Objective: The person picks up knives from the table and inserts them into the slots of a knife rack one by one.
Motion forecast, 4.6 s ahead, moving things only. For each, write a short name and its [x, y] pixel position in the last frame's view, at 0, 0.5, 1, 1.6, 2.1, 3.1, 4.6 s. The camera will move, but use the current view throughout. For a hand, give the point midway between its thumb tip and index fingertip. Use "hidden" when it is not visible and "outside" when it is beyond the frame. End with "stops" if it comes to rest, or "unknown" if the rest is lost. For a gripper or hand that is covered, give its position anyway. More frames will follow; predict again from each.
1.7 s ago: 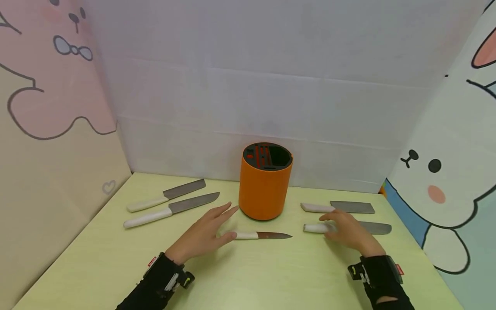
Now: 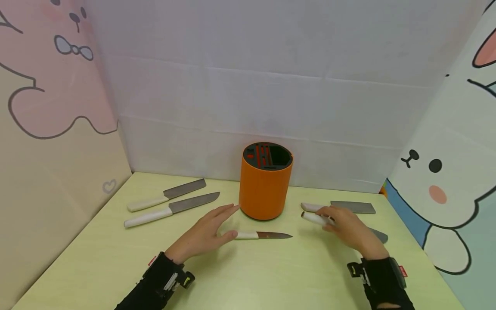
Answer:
white-handled knife with rounded tip: [343, 227] [333, 221] [322, 217] [302, 219] [288, 218] [276, 220] [276, 222]
right hand: [319, 222] [316, 215] [311, 210] [294, 200] [285, 197] [279, 197] [276, 199]

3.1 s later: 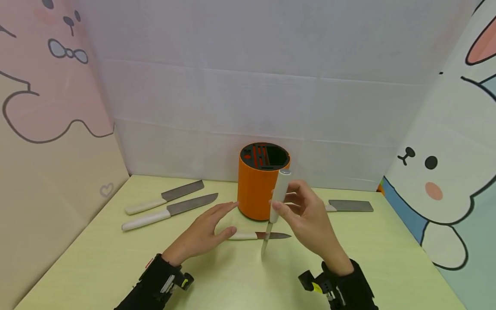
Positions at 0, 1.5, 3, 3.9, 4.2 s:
white-handled knife with rounded tip: [273, 220] [273, 222] [273, 220] [272, 191] [273, 174]
left hand: [236, 216] [280, 178] [282, 178] [280, 143] [282, 123]
right hand: [276, 197] [273, 199] [273, 198] [286, 201] [297, 201]

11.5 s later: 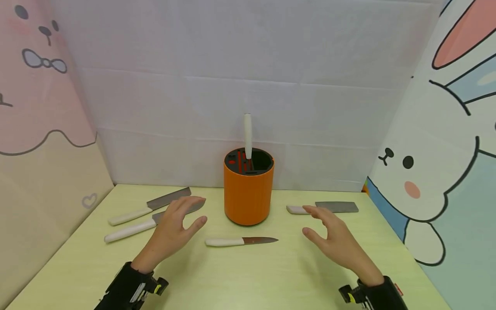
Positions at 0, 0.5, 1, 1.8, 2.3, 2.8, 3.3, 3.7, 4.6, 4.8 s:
white-handled knife with rectangular blade: [323, 206] [323, 206] [323, 206] [323, 206] [321, 208] [322, 209] [319, 213] [314, 214] [290, 213] [283, 215]
left hand: [205, 211] [204, 212] [206, 216] [214, 222] [214, 223] [214, 223] [215, 224] [217, 224] [220, 225] unknown
right hand: [302, 219] [306, 216] [311, 209] [304, 208] [303, 211] [304, 214] [301, 214] [299, 212] [284, 203] [280, 202]

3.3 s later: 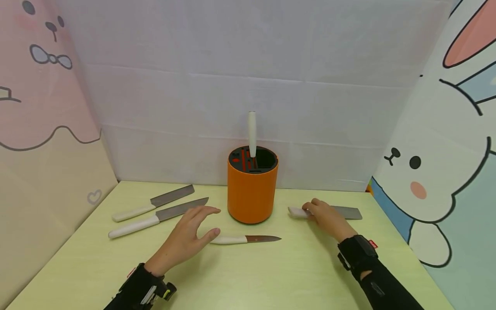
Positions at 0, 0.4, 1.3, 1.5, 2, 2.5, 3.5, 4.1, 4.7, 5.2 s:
white-handled knife with rectangular blade: [324, 213] [319, 214] [296, 214] [290, 216] [276, 216] [267, 217] [267, 216] [266, 218] stops
right hand: [305, 213] [302, 211] [289, 203] [284, 202] [276, 199] [268, 200] [268, 199] [265, 202] stops

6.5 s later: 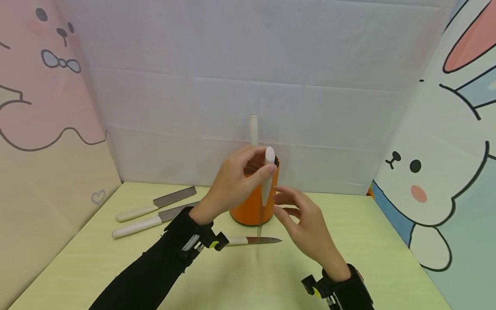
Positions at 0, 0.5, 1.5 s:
white-handled knife with rectangular blade: [265, 199] [268, 170] [267, 125]
left hand: [273, 163] [277, 128] [275, 79]
right hand: [273, 199] [283, 203] [295, 206]

